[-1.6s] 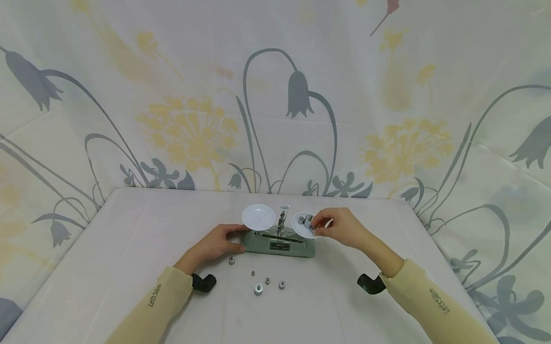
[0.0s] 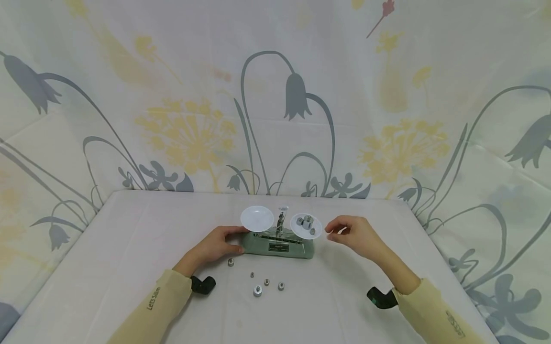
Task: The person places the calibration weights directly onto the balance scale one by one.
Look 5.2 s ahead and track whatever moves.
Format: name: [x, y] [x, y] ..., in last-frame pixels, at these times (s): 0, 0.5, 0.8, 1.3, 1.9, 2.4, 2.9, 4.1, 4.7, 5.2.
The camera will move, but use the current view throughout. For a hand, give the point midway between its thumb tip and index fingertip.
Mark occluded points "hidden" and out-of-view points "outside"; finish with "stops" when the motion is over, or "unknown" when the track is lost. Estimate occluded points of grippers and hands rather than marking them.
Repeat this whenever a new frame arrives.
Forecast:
medium silver calibration weight: [281, 286] [281, 286] [281, 286] [281, 286] [281, 286] [280, 286] [281, 285] [281, 285] [288, 273] [294, 264]
right hand: [329, 233] [324, 244] [318, 253] [302, 270] [286, 283] [282, 286] [282, 287] [283, 287] [290, 274] [296, 264]

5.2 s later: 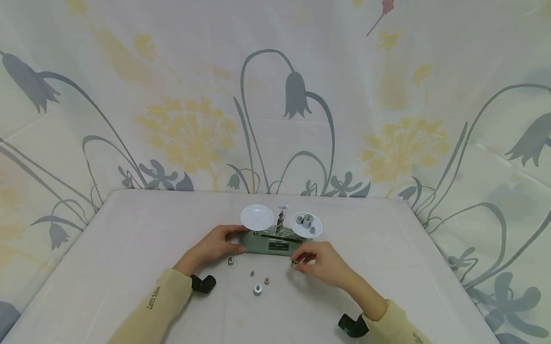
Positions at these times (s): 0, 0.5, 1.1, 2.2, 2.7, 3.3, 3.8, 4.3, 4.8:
medium silver calibration weight: [294, 263] [299, 254] [304, 242] [307, 227] stops
right hand: [296, 263] [301, 253] [307, 241] [307, 229] [306, 231] [308, 228] [316, 223] [327, 222] [331, 231]

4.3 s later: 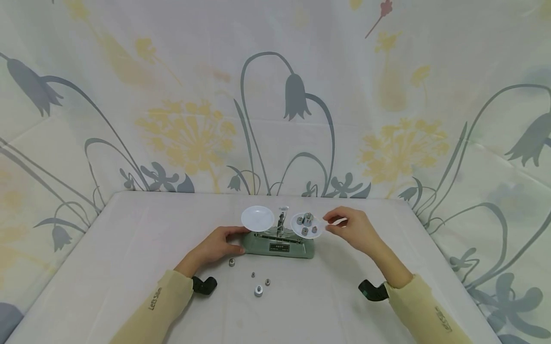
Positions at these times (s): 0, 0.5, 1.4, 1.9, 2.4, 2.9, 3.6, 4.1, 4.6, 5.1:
right hand: [327, 223] [332, 232] [319, 246] [314, 246] stops

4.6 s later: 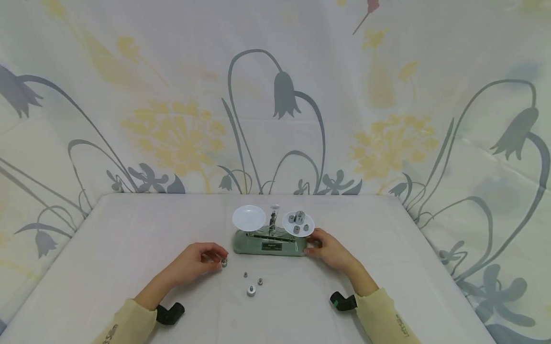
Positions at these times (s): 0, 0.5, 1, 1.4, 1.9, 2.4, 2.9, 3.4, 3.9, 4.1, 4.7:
medium silver calibration weight: [224, 262] [223, 262] [224, 261] [224, 260] [223, 257] [221, 251] [220, 240] [226, 228] [231, 220] [232, 218] [238, 215]
left hand: [227, 260] [229, 263] [230, 263] [229, 262] [228, 258] [226, 253] [226, 241] [230, 229] [234, 221] [236, 219] [243, 218]

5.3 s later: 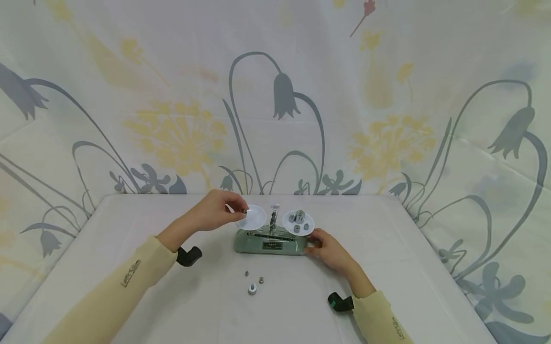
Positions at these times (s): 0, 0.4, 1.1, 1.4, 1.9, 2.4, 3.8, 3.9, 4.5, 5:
left hand: [248, 214] [250, 214] [254, 220] [254, 220] [252, 216] [241, 217] [251, 276] [252, 279] [255, 290] [257, 291]

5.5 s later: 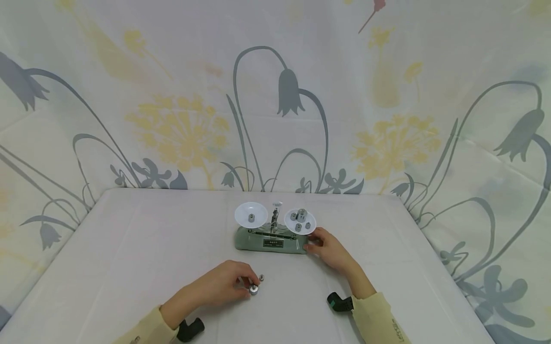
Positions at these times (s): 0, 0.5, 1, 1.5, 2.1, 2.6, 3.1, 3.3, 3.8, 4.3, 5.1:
large silver calibration weight: [253, 289] [254, 289] [255, 290] [254, 287] [250, 278] [244, 269] [236, 256] [234, 250] [232, 237] [236, 225] [246, 218]
left hand: [257, 289] [259, 290] [259, 291] [258, 285] [254, 278] [247, 270] [241, 257] [239, 252] [237, 239] [241, 227] [250, 220]

